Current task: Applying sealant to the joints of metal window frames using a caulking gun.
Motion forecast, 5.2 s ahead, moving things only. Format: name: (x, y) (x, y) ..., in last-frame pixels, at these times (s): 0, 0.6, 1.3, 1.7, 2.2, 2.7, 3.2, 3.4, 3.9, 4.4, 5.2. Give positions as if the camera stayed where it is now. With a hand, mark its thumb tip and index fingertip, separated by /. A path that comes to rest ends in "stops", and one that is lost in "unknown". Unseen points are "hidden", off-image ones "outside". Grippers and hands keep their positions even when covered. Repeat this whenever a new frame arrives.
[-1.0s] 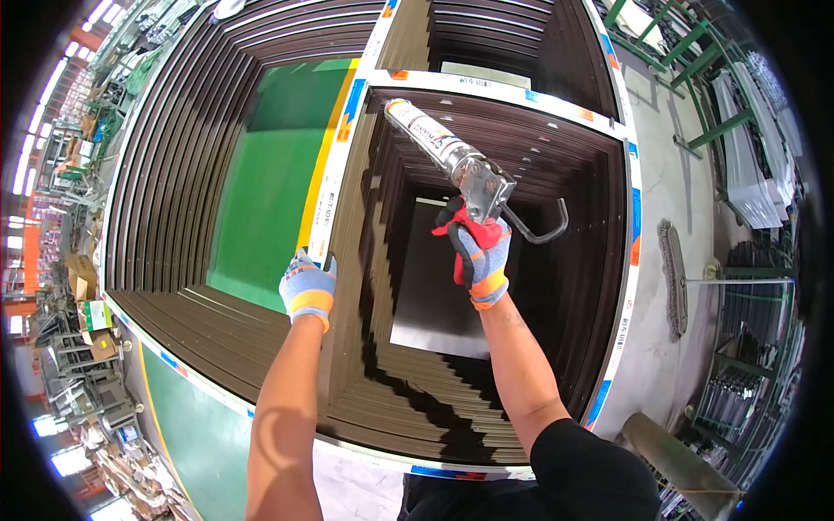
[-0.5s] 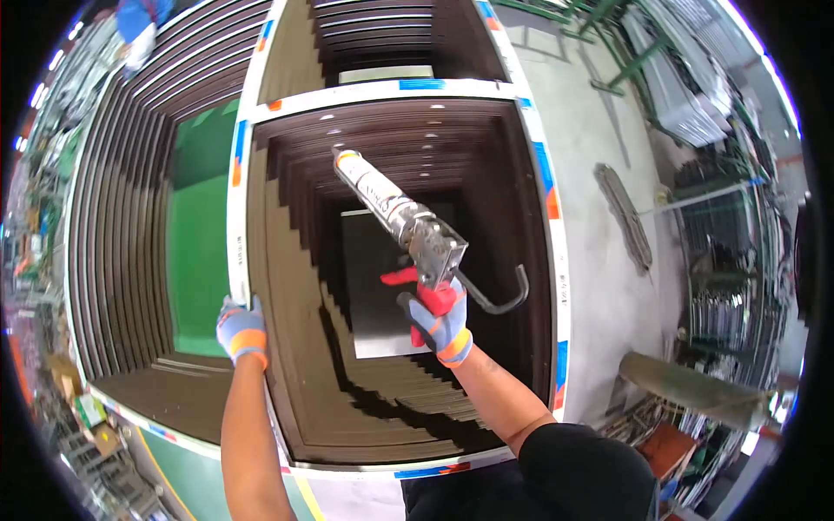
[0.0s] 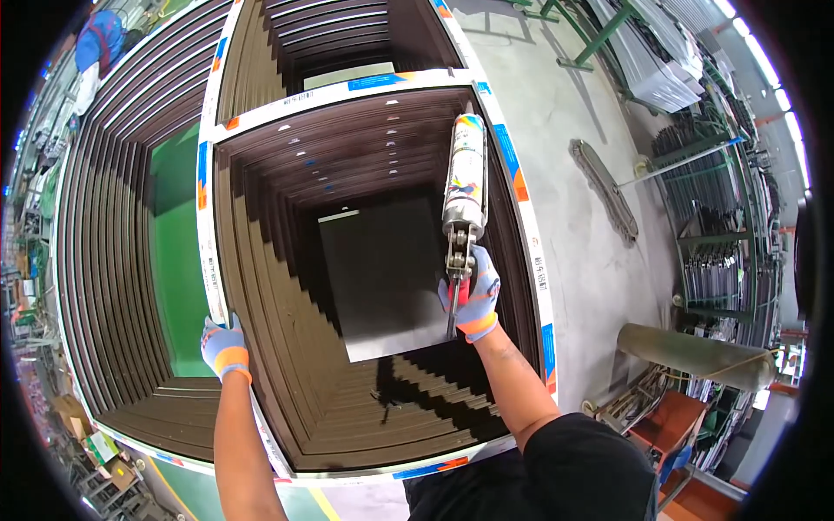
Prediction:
metal caulking gun with sealant cartridge: (464, 208) (460, 191) (459, 192) (453, 196) (471, 183) (486, 339) (475, 350) (456, 352) (411, 330) (333, 228) (301, 206)
left hand: (232, 315)/(207, 321) (231, 316)/(207, 322) (230, 316)/(207, 323) (230, 316)/(205, 322) (233, 313)/(212, 323) (235, 303)/(222, 313) (226, 306)/(213, 302) (218, 313)/(215, 305) (229, 307)/(209, 319) (231, 312)/(206, 321) (230, 316)/(210, 326)
right hand: (445, 273)/(452, 252) (454, 245)/(460, 227) (448, 252)/(452, 233) (449, 250)/(448, 237) (445, 253)/(467, 223) (494, 399)/(486, 371) (501, 421)/(492, 401) (486, 414)/(477, 394) (445, 392)/(424, 371) (335, 290)/(326, 280) (301, 260)/(292, 255)

